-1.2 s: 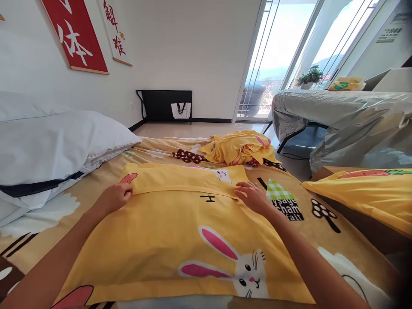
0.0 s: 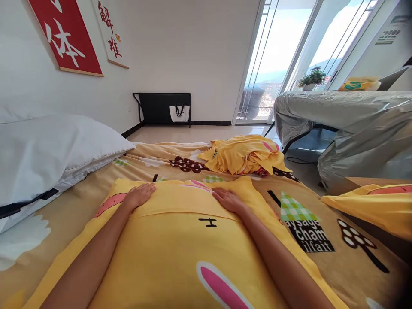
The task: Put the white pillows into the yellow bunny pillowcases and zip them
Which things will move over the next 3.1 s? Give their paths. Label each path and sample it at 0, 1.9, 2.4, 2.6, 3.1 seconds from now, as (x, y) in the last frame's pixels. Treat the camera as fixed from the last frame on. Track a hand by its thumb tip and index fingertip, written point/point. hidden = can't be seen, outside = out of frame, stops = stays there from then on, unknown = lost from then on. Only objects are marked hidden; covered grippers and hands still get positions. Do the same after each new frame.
pillow in yellow bunny pillowcase: (180, 249) (206, 181) (208, 285) (195, 296) (195, 296)
left hand: (156, 189)/(157, 187) outside (83, 169)/(89, 159) (138, 213)/(139, 200) (188, 246)/(196, 219)

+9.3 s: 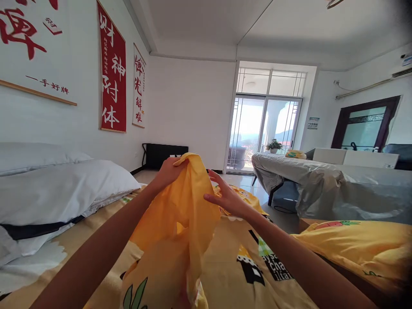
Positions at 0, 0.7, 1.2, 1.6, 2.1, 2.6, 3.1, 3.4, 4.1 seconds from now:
yellow bunny pillowcase: (177, 227) (171, 224) (191, 205) (195, 209) (196, 203) (199, 199) (190, 248) (191, 248) (192, 264)
left hand: (190, 160)/(182, 169) (166, 131)/(157, 143) (143, 144)/(133, 155) (139, 151)/(134, 161) (132, 161)/(131, 167) unknown
right hand: (204, 194)/(206, 171) (197, 222)/(203, 225) (248, 167)/(248, 173) (243, 188)/(246, 191) (250, 169)/(253, 175) (231, 160)/(229, 163) (218, 261)/(208, 245) (204, 273)/(195, 260) (196, 233)/(199, 236)

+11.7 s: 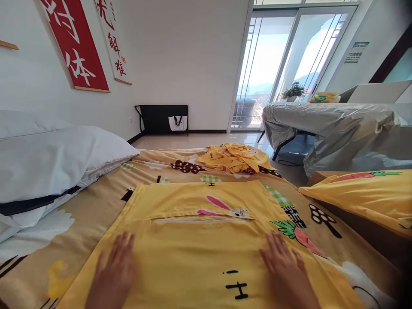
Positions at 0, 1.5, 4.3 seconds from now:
yellow bunny pillowcase: (196, 245) (196, 245) (203, 225)

